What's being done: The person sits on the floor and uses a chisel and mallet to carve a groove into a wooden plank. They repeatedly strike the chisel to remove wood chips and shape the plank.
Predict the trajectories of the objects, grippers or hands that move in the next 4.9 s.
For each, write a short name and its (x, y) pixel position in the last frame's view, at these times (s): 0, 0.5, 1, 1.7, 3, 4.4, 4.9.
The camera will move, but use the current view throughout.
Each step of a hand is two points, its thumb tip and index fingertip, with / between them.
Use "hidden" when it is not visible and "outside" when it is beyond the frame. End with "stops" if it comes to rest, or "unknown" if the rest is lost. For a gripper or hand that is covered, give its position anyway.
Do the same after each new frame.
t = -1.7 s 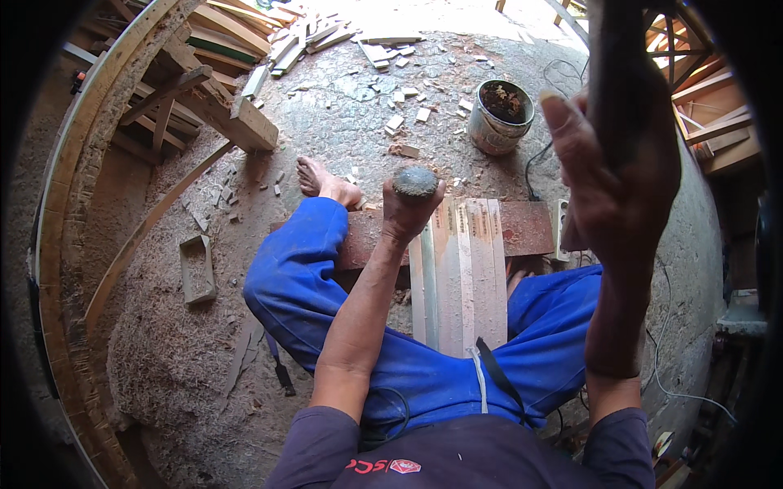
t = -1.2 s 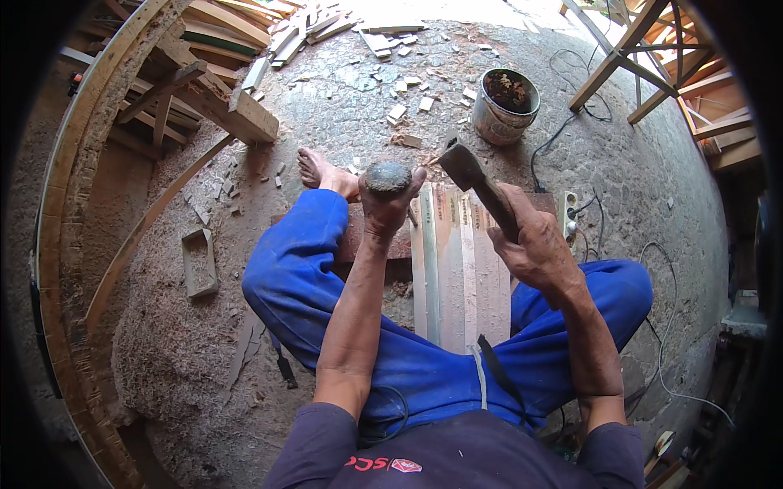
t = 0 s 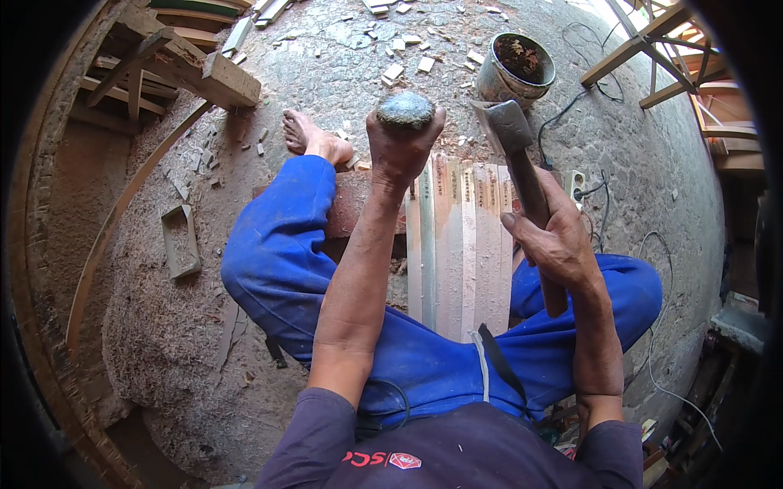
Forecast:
chisel with mushroomed wooden handle: (405, 115) (423, 122) (413, 123) (399, 135) (420, 149) (414, 109) (402, 122)
hatchet with wooden handle: (522, 171) (507, 176) (486, 145) (435, 121) (461, 119) (535, 125) (469, 126)
left hand: (444, 117)/(430, 117) (447, 128)/(443, 119) (445, 121)/(440, 122) (438, 121)/(427, 105) (454, 145)/(442, 141) (448, 115)/(435, 118) (445, 118)/(436, 112)
right hand: (507, 218)/(512, 171) (494, 219)/(500, 168) (490, 200)/(492, 139) (478, 156)/(461, 110) (498, 158)/(478, 117) (514, 174)/(519, 114) (484, 174)/(477, 108)

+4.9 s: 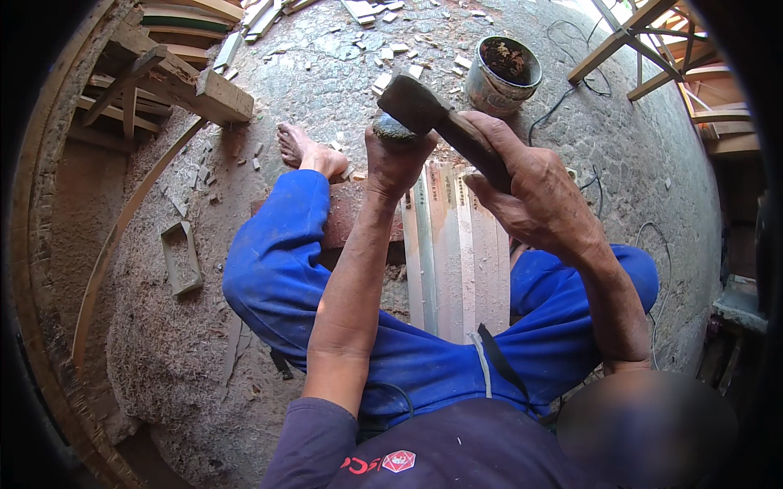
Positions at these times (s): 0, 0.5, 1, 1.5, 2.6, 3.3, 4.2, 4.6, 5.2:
chisel with mushroomed wooden handle: (394, 131) (394, 145) (397, 137) (401, 122) (390, 103) (394, 210) (377, 164) (370, 157) hidden
hatchet with wooden handle: (458, 132) (423, 128) (428, 123) (450, 14) (579, 69) (467, 173) (495, 141) (495, 138) (439, 162)
left hand: (435, 125)/(426, 119) (429, 123)/(415, 106) (432, 128)/(420, 115) (432, 128)/(424, 130) (427, 101)/(424, 114) (440, 221)/(428, 213) (412, 157)/(399, 154) (409, 152)/(397, 153) (439, 164)/(429, 157)
right hand: (475, 178)/(465, 114) (469, 159)/(446, 116) (478, 149)/(456, 115) (485, 102)/(465, 38) outside (490, 194)/(482, 174) (485, 167)/(489, 152) (479, 165)/(481, 150) (480, 206)/(472, 150)

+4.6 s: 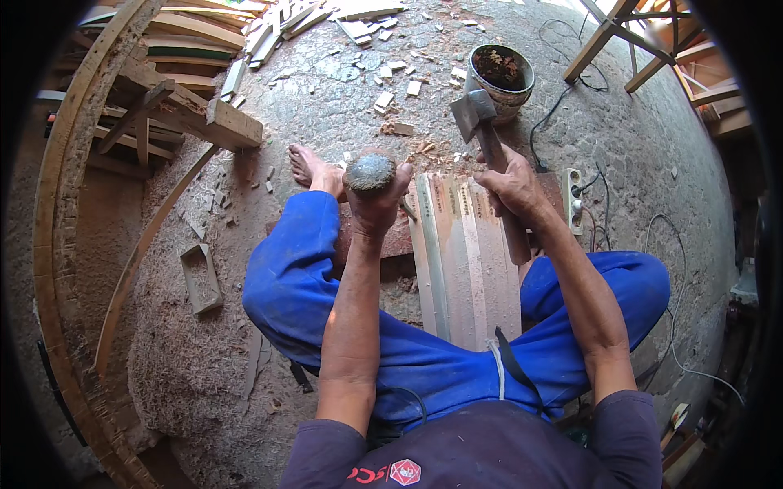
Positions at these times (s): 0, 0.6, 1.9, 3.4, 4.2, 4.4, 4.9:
chisel with mushroomed wooden handle: (372, 176) hidden (424, 192) (389, 145) (395, 165) (398, 161) (402, 152)
hatchet with wooden handle: (489, 147) (429, 175) (480, 250) (479, 244) (427, 145) (421, 163) (442, 57)
left hand: (408, 168)/(397, 170) (438, 177)/(427, 171) (447, 174)/(433, 178) (428, 147)/(414, 148) (433, 157)/(418, 147) (424, 149)/(415, 138) (430, 153)/(413, 149)
right hand: (476, 175)/(478, 160) (473, 213)/(457, 162) (466, 272)/(469, 247) (463, 264)/(466, 246) (477, 189)/(450, 129) (472, 194)/(442, 143) (460, 125)/(435, 11)

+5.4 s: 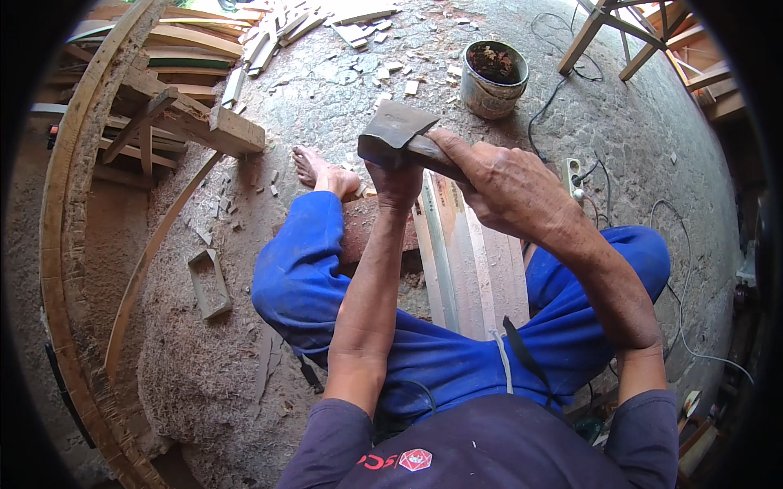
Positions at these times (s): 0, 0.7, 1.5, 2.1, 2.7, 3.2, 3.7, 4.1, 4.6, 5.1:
chisel with mushroomed wooden handle: hidden hidden (398, 146) (393, 129) (390, 117) (386, 111) (387, 111) (395, 133) (365, 124) (373, 157)
hatchet with wooden handle: (422, 149) (417, 134) (496, 30) (480, 24) (417, 43) (499, 212) (487, 234) (486, 236) (454, 276) (489, 237)
left hand: (424, 134)/(408, 119) (419, 131)/(411, 124) (426, 142)/(418, 138) (418, 127)/(414, 129) (416, 113)/(414, 116) (403, 105)/(402, 108) (402, 105)/(403, 112) (413, 104)/(405, 111) (402, 114)/(392, 122) (409, 151)/(405, 155)
right hand: (469, 178)/(440, 129) (466, 168)/(438, 112) (472, 84)/(457, 4) (460, 63)/outside (458, 107)/(434, 61) (499, 239)/(498, 192) (485, 260)/(484, 221) (491, 264)/(485, 221) (481, 286)/(473, 270) (478, 257)/(481, 239)

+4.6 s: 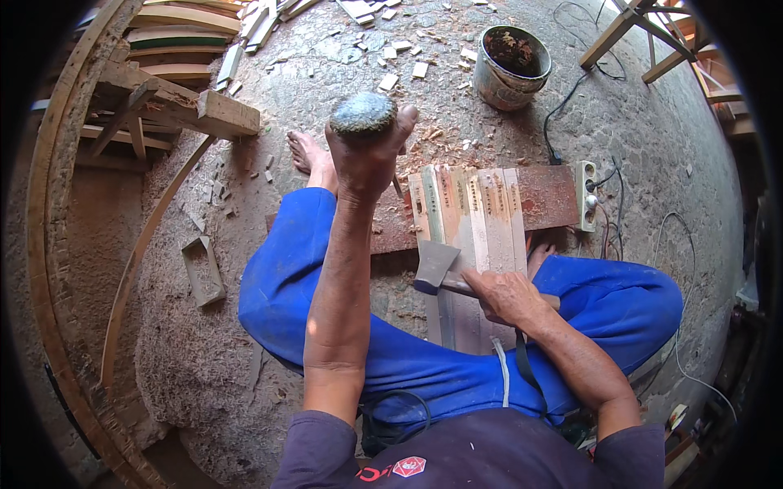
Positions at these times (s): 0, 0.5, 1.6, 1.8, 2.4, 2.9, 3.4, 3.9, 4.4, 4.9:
chisel with mushroomed wooden handle: (365, 120) (374, 153) (414, 175) (429, 175) (422, 178) (360, 109) (407, 135) (404, 134) (408, 136) (400, 151)
hatchet with wooden handle: (455, 281) (495, 247) (532, 161) hidden (495, 247) (496, 244) (497, 246) (495, 246) (493, 244) (477, 164)
left hand: (409, 111)/(397, 119) (415, 149)/(410, 153) (445, 174)/(434, 175) (460, 174)/(445, 178) (453, 158)/(438, 171) (420, 88)/(399, 113) (447, 132)/(427, 138) (445, 132)/(427, 136) (436, 144)/(439, 132) (445, 150)/(434, 134)
right hand: (482, 294)/(475, 278) (482, 268)/(487, 247) (528, 233)/(566, 120) unknown

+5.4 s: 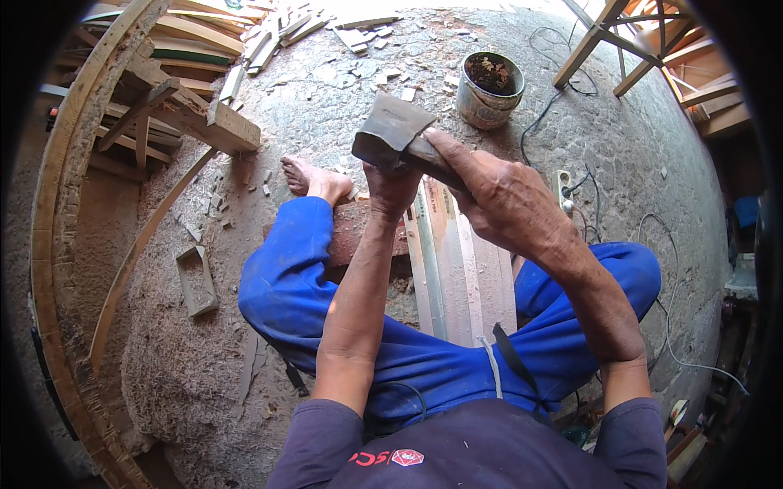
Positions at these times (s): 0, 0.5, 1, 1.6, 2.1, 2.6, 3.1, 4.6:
chisel with mushroomed wooden handle: hidden hidden hidden (391, 145) (390, 135) (380, 134) hidden (391, 121)
hatchet with wooden handle: (422, 152) (426, 170) (424, 160) (411, 78) (581, 159) (413, 115) (435, 175) (493, 236)
left hand: (426, 148)/(413, 136) (426, 155)/(411, 137) (430, 155)/(414, 140) (423, 153)/(417, 139) (420, 136)/(412, 142) (410, 129)/(407, 131) (435, 159)/(419, 143) (406, 114)/(406, 116)
right hand: (461, 183)/(434, 126) (470, 197)/(438, 148) (470, 176)/(440, 124) (463, 120)/(448, 71) (478, 38)/outside (459, 154)/(433, 93) (475, 199)/(447, 154) (482, 259)/(490, 226)

